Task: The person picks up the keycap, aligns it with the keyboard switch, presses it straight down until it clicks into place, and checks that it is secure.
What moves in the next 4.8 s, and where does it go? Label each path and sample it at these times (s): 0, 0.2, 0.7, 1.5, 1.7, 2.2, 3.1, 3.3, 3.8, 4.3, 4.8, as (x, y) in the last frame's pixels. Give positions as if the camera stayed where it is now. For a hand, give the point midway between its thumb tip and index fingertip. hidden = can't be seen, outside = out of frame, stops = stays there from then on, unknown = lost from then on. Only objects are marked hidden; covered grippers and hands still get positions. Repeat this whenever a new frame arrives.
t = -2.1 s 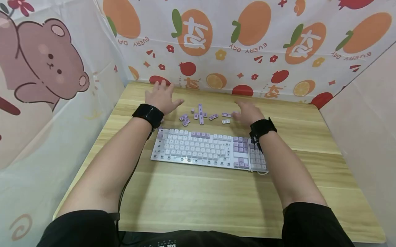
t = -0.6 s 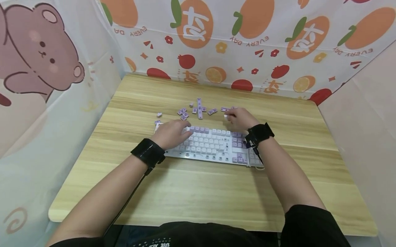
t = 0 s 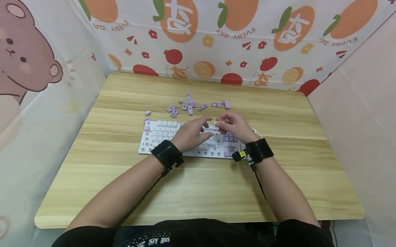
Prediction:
right hand: (206, 122) (208, 125) (211, 127) (210, 127) (210, 132) (209, 130) (209, 124) (209, 128) (210, 131) stops

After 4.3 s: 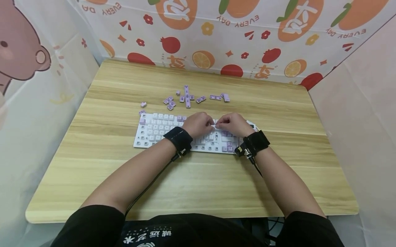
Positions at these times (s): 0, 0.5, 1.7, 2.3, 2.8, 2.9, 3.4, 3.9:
long purple shift keycap: (215, 97) (215, 97) (215, 97) (215, 97) (212, 98) (211, 98) (210, 102) (202, 123)
left hand: (203, 128) (204, 127) (202, 125) (198, 130) (178, 145) (178, 147) (179, 146) (188, 125)
right hand: (206, 126) (206, 127) (210, 125) (208, 124) (203, 100) (202, 100) (200, 103) (195, 121)

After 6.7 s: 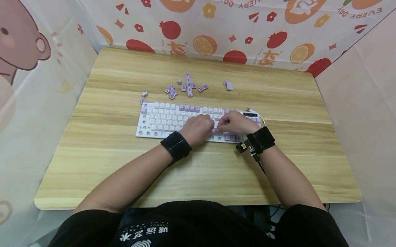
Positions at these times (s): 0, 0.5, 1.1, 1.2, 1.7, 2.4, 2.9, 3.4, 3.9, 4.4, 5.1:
large purple enter keycap: (229, 86) (229, 86) (229, 86) (228, 87) (227, 87) (218, 116) (216, 118) (221, 123) (218, 125) stops
left hand: (201, 130) (202, 130) (192, 135) (190, 137) (187, 140) (203, 118) (205, 118) (202, 121) (205, 128) (206, 128) (204, 132)
right hand: (207, 131) (209, 130) (214, 104) (217, 93) (218, 93) (207, 117) (204, 121) (210, 124) (206, 126) (210, 121) (207, 118)

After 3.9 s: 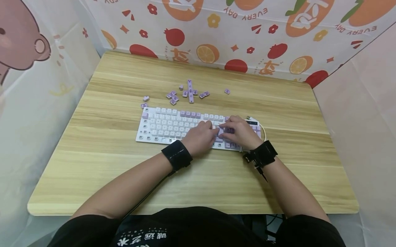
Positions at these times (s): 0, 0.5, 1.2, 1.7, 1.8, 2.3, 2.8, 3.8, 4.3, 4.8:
small purple keycap: (227, 91) (227, 91) (227, 91) (227, 91) (227, 91) (220, 95) (205, 113) (207, 140) stops
left hand: (207, 134) (208, 134) (206, 138) (175, 134) (169, 134) (165, 134) (179, 119) (196, 141) (195, 143) (194, 143)
right hand: (209, 132) (212, 127) (209, 124) (213, 95) (212, 92) (206, 100) (193, 112) (196, 141) stops

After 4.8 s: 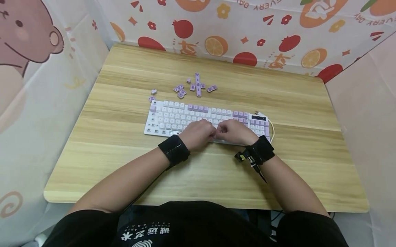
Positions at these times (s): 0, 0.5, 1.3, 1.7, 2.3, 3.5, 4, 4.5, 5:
small purple keycap: (154, 91) (154, 91) (154, 91) (154, 91) hidden (157, 86) (177, 100) (186, 121) (156, 128)
right hand: (207, 137) (205, 137) (206, 137) (207, 136) (208, 137) (200, 141) (191, 127) (175, 124) (141, 132)

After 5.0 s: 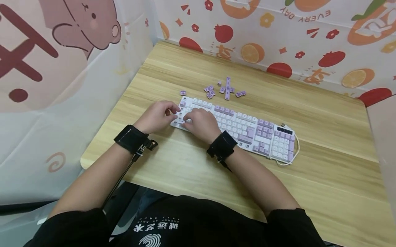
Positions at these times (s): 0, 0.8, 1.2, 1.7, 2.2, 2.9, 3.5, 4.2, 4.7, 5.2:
purple spacebar keycap: (228, 89) (228, 89) (228, 89) (228, 89) (227, 87) (230, 90) (225, 122) (213, 119) (215, 126) (211, 133)
left hand: (168, 114) (170, 121) (169, 120) (169, 121) (170, 121) (171, 121) (198, 107) (205, 115) (200, 126) (195, 131)
right hand: (173, 123) (171, 125) (171, 125) (197, 101) (212, 99) (224, 95) (222, 105) (206, 120) (209, 128) (207, 135)

